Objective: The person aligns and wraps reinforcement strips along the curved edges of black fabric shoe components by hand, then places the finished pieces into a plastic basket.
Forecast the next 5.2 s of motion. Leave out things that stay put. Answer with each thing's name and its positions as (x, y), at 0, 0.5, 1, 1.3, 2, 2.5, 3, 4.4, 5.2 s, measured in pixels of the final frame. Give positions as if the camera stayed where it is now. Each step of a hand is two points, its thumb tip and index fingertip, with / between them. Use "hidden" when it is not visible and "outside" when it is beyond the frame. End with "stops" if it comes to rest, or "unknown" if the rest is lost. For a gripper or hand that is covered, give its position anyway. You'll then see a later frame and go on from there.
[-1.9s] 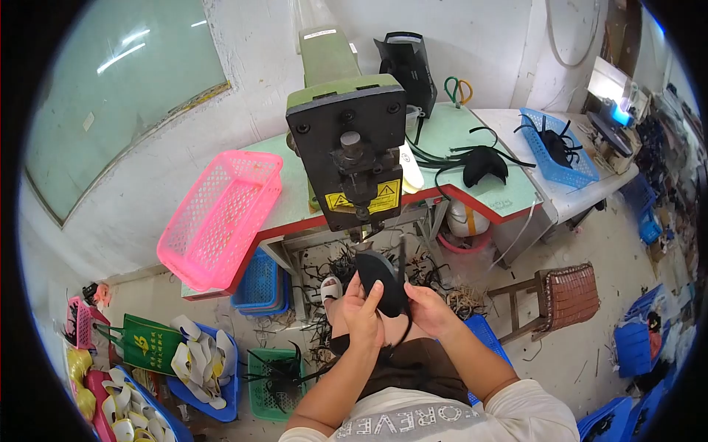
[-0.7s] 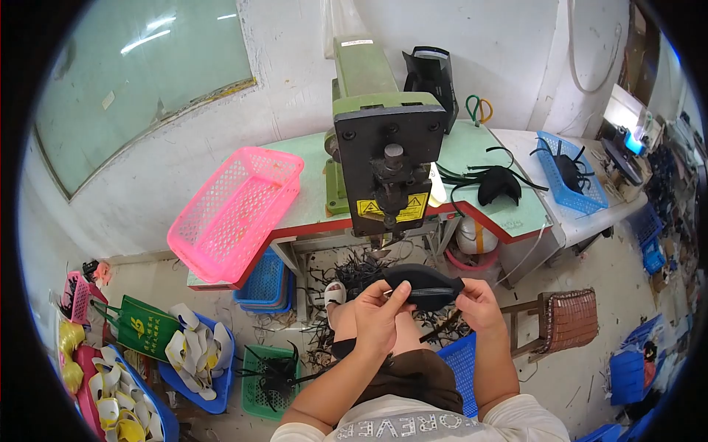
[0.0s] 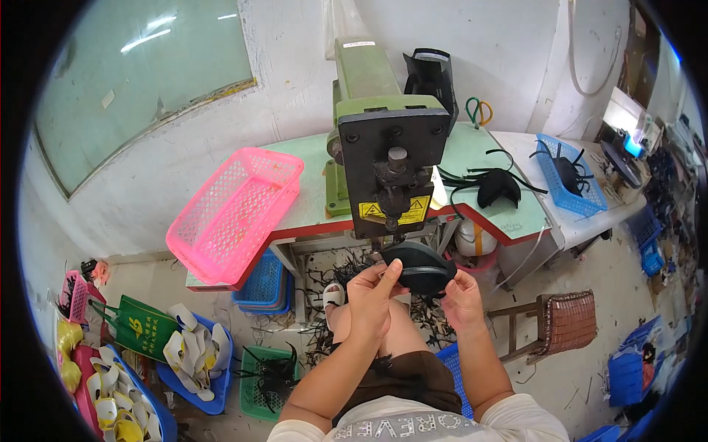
black fabric shoe piece with strap: (418, 266) (414, 265) (396, 263) (388, 265) (384, 268) (380, 295) (401, 263) (472, 226) (501, 185)
black fabric shoe piece with strap: (351, 349) (351, 349) (351, 349) (351, 349) (351, 349) (351, 349) (351, 349) (367, 348) (383, 294)
left hand: (395, 262)/(397, 269) (390, 263)/(391, 270) (374, 272)/(375, 279) (362, 278)/(365, 281) (350, 287)/(358, 282) (317, 272)/(317, 269) (399, 278)/(368, 261) (368, 350)/(350, 327) (376, 297)/(357, 279)
right hand: (447, 283)/(450, 277) (442, 279)/(442, 269) (428, 261)/(427, 259) (414, 253)/(411, 251) (412, 249)/(405, 251) (411, 299)/(405, 286) (422, 252)/(423, 250) (491, 208)/(491, 211) (396, 310)/(383, 313)

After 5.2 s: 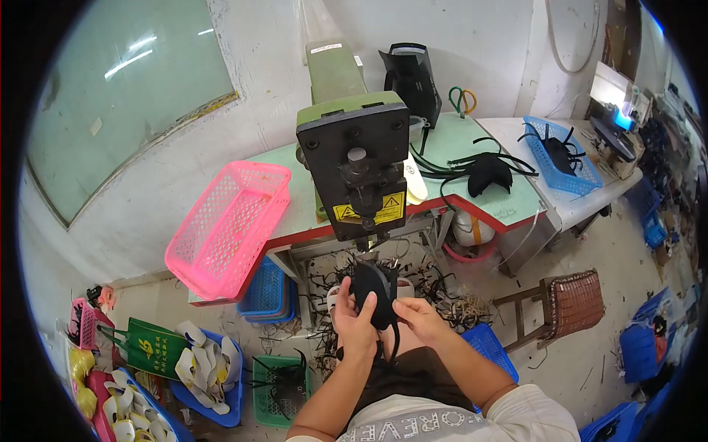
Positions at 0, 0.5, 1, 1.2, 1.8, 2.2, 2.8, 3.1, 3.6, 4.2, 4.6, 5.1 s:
black fabric shoe piece with strap: (375, 293) (404, 312) (405, 285) (411, 273) (401, 265) (388, 263) (378, 267) (367, 268) (368, 269) (374, 288) (388, 260) (377, 260)
left hand: (371, 297)/(351, 280) (387, 296)/(379, 290) (400, 278)/(397, 281) (407, 267)/(408, 283) (397, 261)/(399, 277) (385, 261)/(389, 274) (363, 271)/(376, 271) (348, 273)/(364, 273) (339, 282)/(356, 278) (370, 291)/(350, 275) (380, 273)/(347, 260) (364, 270)/(333, 259)
right hand: (393, 308)/(381, 312) (413, 320)/(423, 308) (449, 292)/(441, 284) (449, 280)/(440, 275) (442, 271)/(433, 270) (428, 256)/(425, 256) (403, 248)/(404, 249) (396, 253)/(397, 251) (409, 243)/(392, 251) (408, 287)/(404, 277) (413, 251)/(412, 243) (406, 250)/(403, 243)

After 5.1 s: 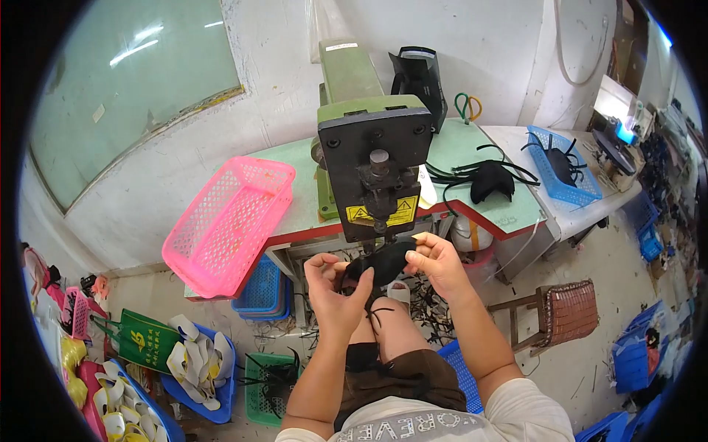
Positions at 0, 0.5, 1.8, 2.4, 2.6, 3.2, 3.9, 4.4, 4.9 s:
black fabric shoe piece with strap: (384, 263) (368, 276) (491, 180) stops
black fabric shoe piece with buckle strap: (361, 356) (361, 356) (373, 305) (399, 295) (400, 306) (405, 296) (414, 273) (403, 269) (388, 267)
left hand: (368, 272)/(337, 260) (349, 288)/(339, 282) (364, 303)/(362, 297) (396, 300)/(385, 294) (407, 304)/(391, 296) (405, 296)/(397, 291) (409, 267)/(405, 269) (400, 266)/(396, 266) (379, 265)/(380, 265)
right hand: (411, 253)/(408, 246) (387, 272)/(387, 276) (439, 273)/(428, 282) (420, 309)/(409, 303) (417, 318)/(425, 310) (438, 303)/(437, 298) (446, 287)/(445, 282) (439, 276)/(436, 271) (421, 258)/(419, 255)

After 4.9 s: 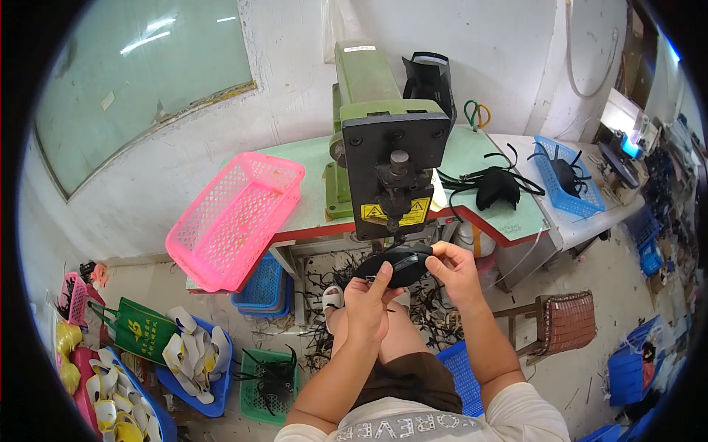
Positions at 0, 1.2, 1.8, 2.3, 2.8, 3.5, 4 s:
black fabric shoe piece with buckle strap: (396, 266) (382, 274) (387, 290) (400, 264) (382, 269) (372, 283) (368, 303)
left hand: (386, 265)/(386, 265) (345, 281)/(357, 282) (383, 298)/(360, 271) (390, 271)/(359, 256) (371, 276)/(352, 265) (360, 306)/(351, 298) (337, 322)/(315, 294)
right hand: (427, 260)/(425, 257) (421, 253)/(407, 255) (419, 282)/(416, 272) (423, 246)/(419, 237) (402, 269)/(399, 273) (385, 283)/(387, 285) (391, 323)/(382, 320)

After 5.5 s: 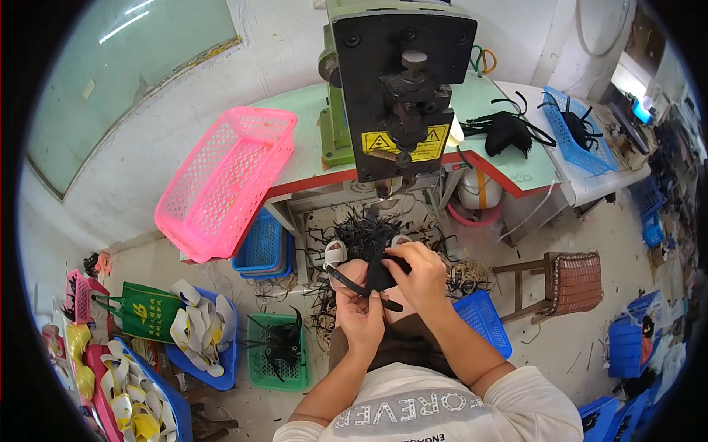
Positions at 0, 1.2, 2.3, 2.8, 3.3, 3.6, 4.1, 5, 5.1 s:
black fabric shoe piece with buckle strap: (379, 272) (384, 277) (391, 280) (397, 282) (400, 282) (402, 284) (403, 279) (401, 284) (401, 285)
left hand: (377, 293)/(364, 279) (380, 295)/(365, 285) (384, 292)/(374, 295) (382, 287)/(373, 291) (383, 285)/(374, 289) (388, 284)/(380, 287) (386, 281)/(378, 286) (386, 281)/(381, 281) (388, 281)/(380, 280)
right hand: (390, 263)/(394, 253) (406, 275)/(408, 268) (392, 273)/(399, 269) (397, 282)/(398, 272) (403, 291)/(398, 278) (405, 286)/(401, 277) (398, 276)/(404, 270) (393, 275)/(406, 260) (391, 280)/(402, 265)

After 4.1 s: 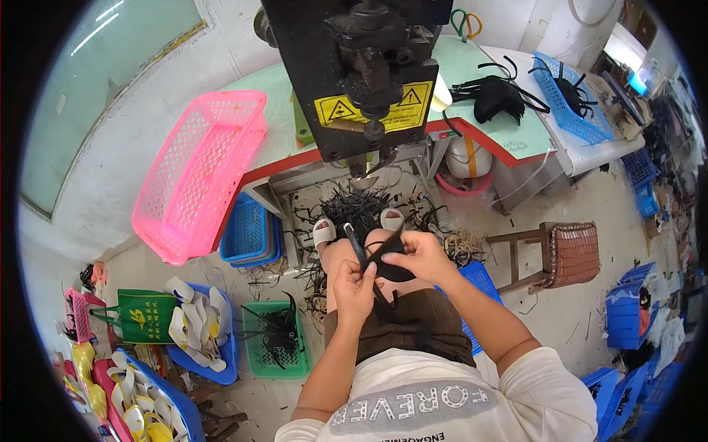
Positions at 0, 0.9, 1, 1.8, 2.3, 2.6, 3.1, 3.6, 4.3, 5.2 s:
black fabric shoe piece with buckle strap: (392, 261) (390, 267) (390, 268) (381, 258) (380, 250) (382, 255) (379, 255) (377, 257) (395, 254) (489, 99)
left hand: (374, 264)/(366, 270) (374, 264)/(369, 264) (376, 264)/(368, 263) (382, 265)/(371, 251) (380, 260)/(382, 262) (378, 264)/(376, 264) (373, 256)/(376, 260) (391, 275)/(368, 251) (374, 261)/(370, 263) (249, 261)/(234, 256)
right hand: (386, 259)/(393, 252) (381, 258)/(394, 240) (378, 265)/(389, 246) (382, 253)/(384, 244) (387, 240)/(390, 235) (385, 249)/(387, 238) (384, 251)/(388, 250) (376, 253)/(375, 247) (405, 250)/(412, 233) (487, 77)/(481, 73)

